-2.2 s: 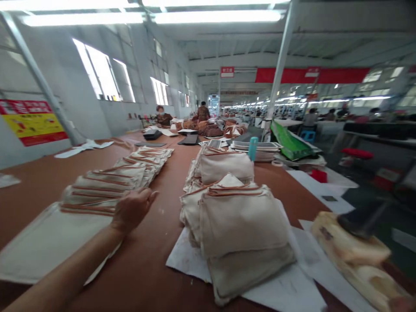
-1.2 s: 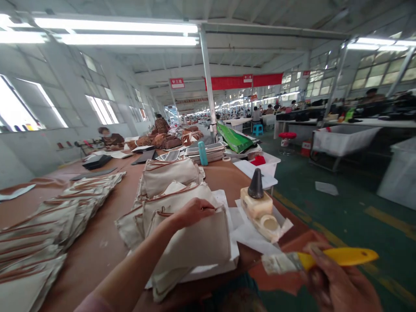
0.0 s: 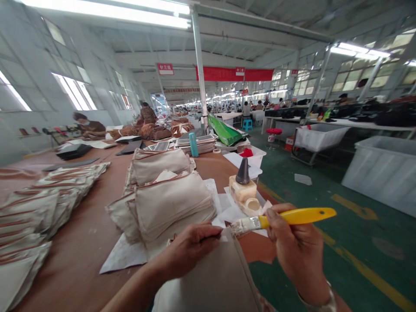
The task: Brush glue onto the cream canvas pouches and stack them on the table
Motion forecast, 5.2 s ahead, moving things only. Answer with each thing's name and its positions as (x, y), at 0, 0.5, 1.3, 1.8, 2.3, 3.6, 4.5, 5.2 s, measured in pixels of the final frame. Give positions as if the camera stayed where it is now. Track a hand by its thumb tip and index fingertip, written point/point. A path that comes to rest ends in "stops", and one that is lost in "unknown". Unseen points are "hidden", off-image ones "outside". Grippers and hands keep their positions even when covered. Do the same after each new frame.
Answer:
yellow-handled glue brush: (280, 219) (293, 217) (282, 257) hidden hidden (271, 205) (253, 223) (248, 225)
cream canvas pouch with brown zipper: (208, 279) (202, 264) (176, 250) (193, 250) (178, 264) (172, 277) (172, 284) (170, 291)
left hand: (224, 240)/(225, 253) (219, 254)/(218, 257) (214, 253)/(210, 254) (201, 186)/(205, 215) (195, 220)/(192, 225) (194, 227)/(195, 225) (201, 240)/(201, 243) (206, 253)/(209, 255)
right hand: (264, 212)/(260, 217) (284, 208)/(282, 215) (266, 248)/(266, 260) unknown

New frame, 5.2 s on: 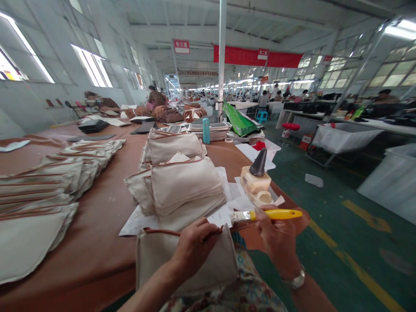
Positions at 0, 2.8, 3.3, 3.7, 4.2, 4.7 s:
yellow-handled glue brush: (265, 215) hidden hidden hidden (296, 207) (271, 203)
cream canvas pouch with brown zipper: (187, 263) (24, 234) stops
cream canvas pouch with brown zipper: hidden (186, 181) (191, 197) (190, 200) (200, 211) (201, 222)
left hand: (217, 234)/(220, 236) (196, 166)/(192, 163) (207, 170)/(204, 167) (215, 181)/(211, 177) (224, 201)/(223, 198) (229, 217)/(232, 215)

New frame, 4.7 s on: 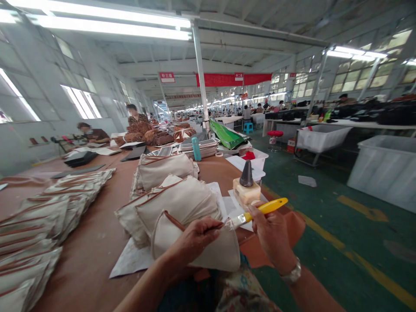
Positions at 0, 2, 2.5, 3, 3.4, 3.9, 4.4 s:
yellow-handled glue brush: (257, 212) hidden hidden (283, 238) (246, 231) (249, 228) (263, 231)
cream canvas pouch with brown zipper: (196, 243) (216, 240) (153, 281) (162, 280) (191, 289) (196, 294) (196, 287)
left hand: (222, 233)/(226, 231) (222, 204)/(224, 213) (181, 226)/(179, 229) (192, 246)/(187, 241) (213, 258)/(210, 256) (218, 270)/(219, 269) (230, 282)/(229, 285)

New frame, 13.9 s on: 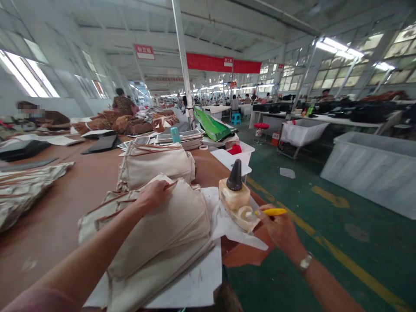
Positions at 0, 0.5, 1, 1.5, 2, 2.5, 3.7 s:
yellow-handled glue brush: (266, 212) (268, 230) (284, 231) (253, 237) (285, 247) (283, 292) (304, 261)
cream canvas pouch with brown zipper: (159, 225) (159, 234) (160, 243) (164, 271) (163, 285) (155, 286) (154, 287)
left hand: (172, 190)/(170, 190) (183, 199)/(184, 202) (185, 221)/(186, 228) (190, 254)/(193, 264) (193, 280)/(197, 278) outside (130, 227)/(125, 235)
right hand: (261, 211)/(259, 214) (261, 228)/(257, 226) (277, 228)/(274, 227) (248, 232)/(249, 231) (267, 238)/(265, 239) (270, 274)/(269, 281) (300, 251)/(305, 260)

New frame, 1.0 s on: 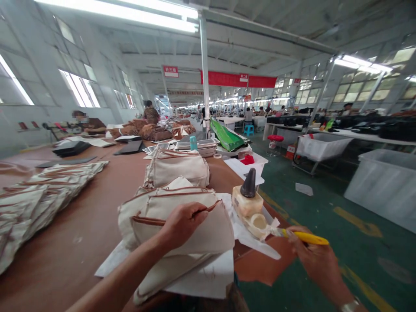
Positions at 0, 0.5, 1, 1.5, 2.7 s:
yellow-handled glue brush: (296, 235) (266, 226) (293, 236) (290, 265) (311, 254)
cream canvas pouch with brown zipper: (185, 230) (188, 251) (187, 263) (182, 261) (177, 267)
left hand: (207, 213)/(207, 219) (212, 237)/(213, 247) (215, 258)/(217, 258) (217, 292)/(222, 281) (162, 214)/(156, 220)
right hand: (289, 231)/(286, 232) (262, 220)/(262, 223) (278, 226)/(276, 231) (279, 250)/(278, 259) (307, 243)/(313, 256)

